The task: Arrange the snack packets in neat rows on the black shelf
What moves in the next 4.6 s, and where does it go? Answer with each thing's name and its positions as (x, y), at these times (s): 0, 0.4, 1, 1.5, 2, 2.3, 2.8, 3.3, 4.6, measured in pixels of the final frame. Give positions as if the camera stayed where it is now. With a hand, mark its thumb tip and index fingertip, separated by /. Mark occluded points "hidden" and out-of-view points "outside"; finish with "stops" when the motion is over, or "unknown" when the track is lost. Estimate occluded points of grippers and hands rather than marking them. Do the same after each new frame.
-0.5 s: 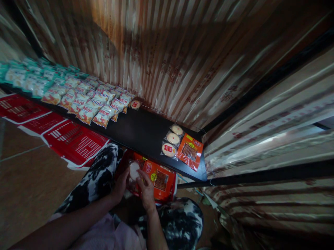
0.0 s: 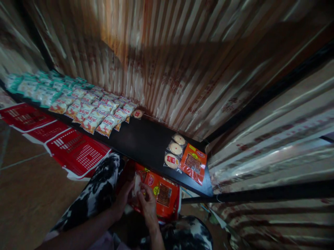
round rice cracker packet with red label: (137, 184) (137, 184) (139, 171) (144, 147) (145, 134) (145, 129) (142, 123) (139, 118) (137, 111)
right hand: (140, 192)/(140, 184) (140, 193)/(138, 185) (142, 181)/(139, 175) (146, 157)/(146, 155) (148, 142)/(148, 145) (148, 137)/(147, 140) (145, 131)/(145, 130) (143, 126)/(143, 126) (142, 119)/(142, 119)

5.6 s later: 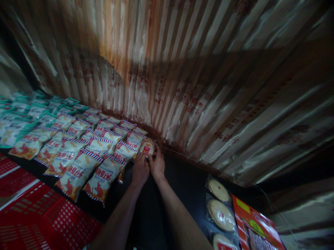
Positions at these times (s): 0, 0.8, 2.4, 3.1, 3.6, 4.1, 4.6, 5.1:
left hand: (145, 162)/(148, 153) (145, 162)/(147, 153) outside/(184, 243) outside outside outside outside outside
right hand: (151, 155)/(156, 147) (150, 156)/(152, 148) outside/(179, 234) outside outside outside outside outside

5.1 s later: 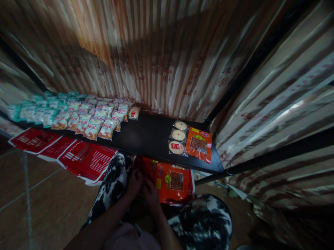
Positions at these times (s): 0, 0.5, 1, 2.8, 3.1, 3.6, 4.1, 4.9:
round rice cracker packet with red label: hidden (141, 174) (144, 174) (151, 176) (152, 177) (149, 174) stops
left hand: (140, 177)/(139, 171) (137, 177)/(139, 168) (140, 175)/(142, 167) (148, 181)/(149, 168) (149, 180)/(149, 171) (145, 174)/(142, 171) (145, 176)/(143, 174) (150, 175)/(150, 174)

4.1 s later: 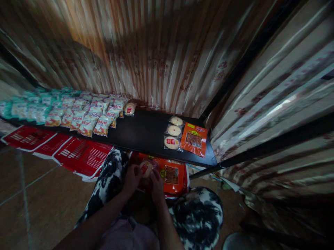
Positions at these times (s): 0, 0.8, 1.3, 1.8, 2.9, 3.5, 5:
round rice cracker packet with red label: (146, 169) (144, 167) (142, 166) (142, 167) (132, 154) (137, 133) (132, 116)
right hand: (152, 172)/(150, 169) (148, 174)/(146, 169) (149, 173)/(147, 170) (146, 173)/(145, 169) (136, 161)/(136, 159) (141, 139)/(141, 140) (136, 121)/(136, 123)

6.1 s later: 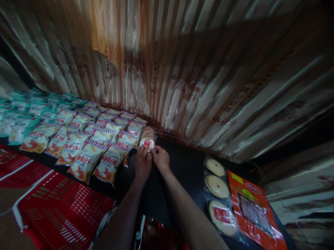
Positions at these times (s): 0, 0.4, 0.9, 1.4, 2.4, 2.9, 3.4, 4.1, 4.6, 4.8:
left hand: (148, 154)/(148, 147) (147, 154)/(148, 147) (146, 154)/(146, 146) (146, 154)/(146, 146) (158, 175)/(163, 171) outside/(179, 236) outside outside outside outside
right hand: (153, 149)/(152, 149) (152, 148)/(152, 149) (152, 149)/(153, 149) (152, 150)/(152, 149) (166, 182)/(161, 179) outside outside outside outside outside

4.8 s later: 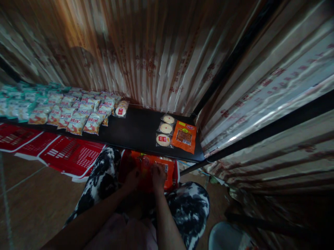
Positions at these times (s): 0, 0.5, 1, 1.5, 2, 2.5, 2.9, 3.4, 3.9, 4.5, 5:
round rice cracker packet with red label: hidden hidden hidden (130, 168) (135, 169) (136, 174) (135, 169) (136, 167) (139, 165) (137, 162) (132, 162)
left hand: (140, 175)/(141, 176) (132, 168)/(134, 168) (136, 164)/(138, 164) (127, 168)/(129, 169) (131, 164)/(131, 167) (134, 163)/(136, 169) (131, 161)/(132, 169) (131, 161)/(132, 167) (133, 163)/(131, 163) (139, 166)/(136, 161) (134, 165)/(135, 162)
right hand: (156, 166)/(151, 165) (136, 179)/(133, 176) (134, 178)/(130, 170) (135, 175)/(132, 170) (141, 167)/(140, 163) (145, 166)/(141, 171) (140, 168)/(136, 168) (140, 168)/(137, 168) (144, 167)/(141, 165) (140, 171)/(140, 162) (135, 174)/(135, 164)

